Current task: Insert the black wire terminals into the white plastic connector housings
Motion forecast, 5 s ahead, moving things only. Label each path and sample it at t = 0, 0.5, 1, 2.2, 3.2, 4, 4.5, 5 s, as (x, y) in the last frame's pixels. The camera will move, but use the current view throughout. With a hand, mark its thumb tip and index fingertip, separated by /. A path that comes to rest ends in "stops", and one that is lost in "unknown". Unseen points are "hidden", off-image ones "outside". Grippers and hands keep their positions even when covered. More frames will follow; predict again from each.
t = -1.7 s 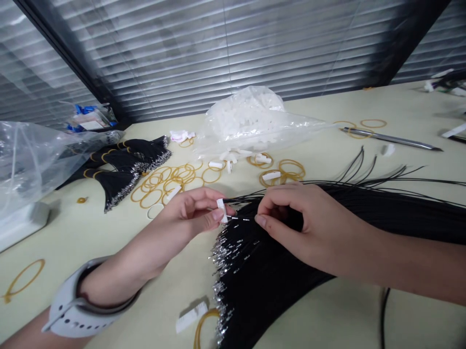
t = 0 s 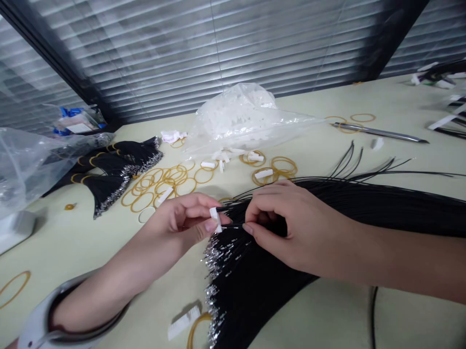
white connector housing with black wires: (216, 219) (217, 221) (215, 222) (215, 223) (219, 222) (223, 223) (227, 231) (215, 203)
left hand: (225, 222)/(225, 209) (226, 225)/(226, 213) (225, 224)/(222, 211) (228, 226)/(228, 217) (233, 224)/(232, 212) (227, 230)/(229, 222) (238, 234)/(235, 237) (221, 208)/(225, 208)
right hand: (253, 225)/(255, 233) (251, 225)/(253, 233) (244, 227)/(245, 235) (239, 229)/(233, 225) (238, 230)/(235, 220) (250, 232)/(251, 238) (268, 240)/(261, 265) (248, 220)/(224, 208)

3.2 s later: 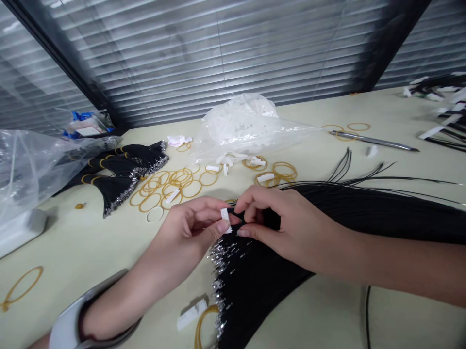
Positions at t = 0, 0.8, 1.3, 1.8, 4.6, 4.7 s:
white connector housing with black wires: (226, 220) (229, 221) (234, 228) (223, 202) hidden outside
left hand: (238, 222)/(237, 212) (233, 227)/(235, 220) (244, 230)/(240, 234) (228, 207)/(231, 208) (317, 276)/(341, 227) (313, 275)/(340, 227)
right hand: (243, 228)/(240, 218) (254, 229)/(255, 234) (271, 237)/(264, 258) (252, 219)/(231, 206) unknown

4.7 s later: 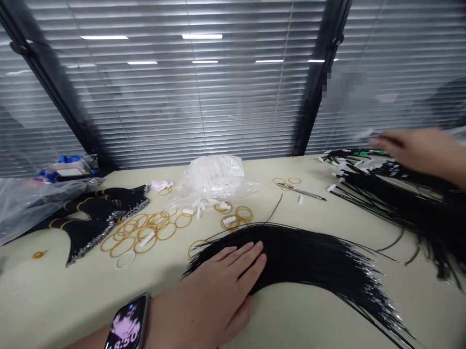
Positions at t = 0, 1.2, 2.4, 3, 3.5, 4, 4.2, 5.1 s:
small white connector housing: hidden hidden hidden (192, 248) (189, 244) (183, 237) stops
left hand: (252, 301)/(271, 260) (184, 244)/(194, 225) (190, 246)/(196, 253) (194, 246)/(197, 248) (191, 243)/(195, 238) (186, 236)/(188, 235) stops
right hand: (360, 159)/(367, 157) (265, 217)/(266, 219) (234, 219)/(236, 220) (204, 271)/(209, 260) (222, 275)/(221, 283) (216, 234)/(223, 242) (218, 232)/(216, 238) (219, 231)/(223, 236)

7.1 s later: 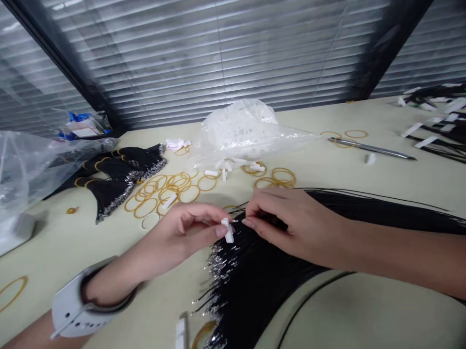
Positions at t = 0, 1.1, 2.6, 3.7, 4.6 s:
small white connector housing: (228, 230) (226, 222) (231, 229) (235, 231) (238, 233)
left hand: (229, 229)/(234, 225) (226, 218)/(229, 218) (233, 229)/(235, 227) (236, 232)/(240, 230) (239, 236)/(243, 232)
right hand: (251, 221)/(255, 224) (252, 223)/(250, 227) (257, 213)/(257, 222) (257, 217)/(256, 223) (255, 222)/(256, 225)

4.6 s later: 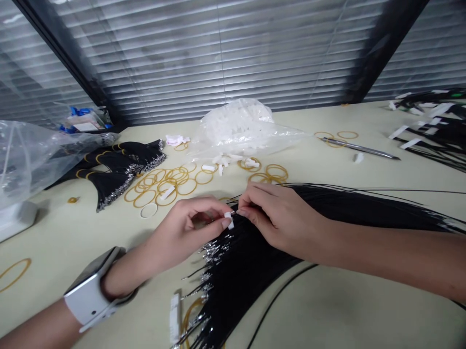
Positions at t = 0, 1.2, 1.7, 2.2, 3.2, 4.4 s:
small white connector housing: (229, 220) (227, 221) (229, 217) (216, 202) (214, 202) (207, 196)
black wire with metal terminal: (239, 212) (236, 212) (235, 203) (241, 190) (238, 191) (234, 185)
left hand: (230, 222)/(234, 219) (230, 221)/(235, 218) (230, 214)/(233, 216) (219, 200)/(220, 199) (218, 200)/(220, 200) (212, 194)/(212, 192)

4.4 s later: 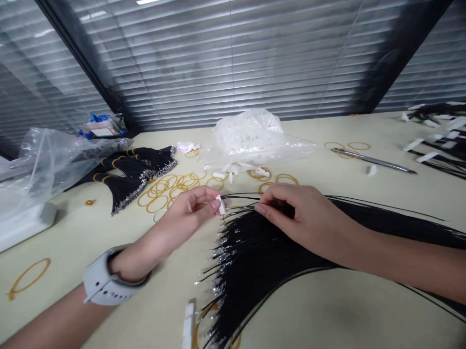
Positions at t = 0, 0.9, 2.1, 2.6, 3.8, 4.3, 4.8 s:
small white connector housing: (221, 205) (220, 204) (221, 205) (221, 205) (221, 209) (225, 214) (235, 226)
black wire with metal terminal: (248, 194) (247, 192) (247, 193) (246, 193) (247, 200) (249, 202) (252, 208)
black wire with metal terminal: (254, 206) (261, 206) (259, 216) (261, 211) (257, 212) (257, 216) (251, 232)
left hand: (226, 203)/(225, 200) (225, 203)/(224, 204) (227, 204)/(226, 201) (226, 205)/(226, 202) (228, 208)/(225, 208) (230, 210)/(229, 212) (239, 223)/(239, 222)
right hand: (264, 207)/(267, 216) (272, 208)/(271, 214) (268, 219)/(272, 226) (271, 215)/(274, 222) (268, 215)/(270, 222) (266, 219)/(266, 223) (262, 230)/(265, 237)

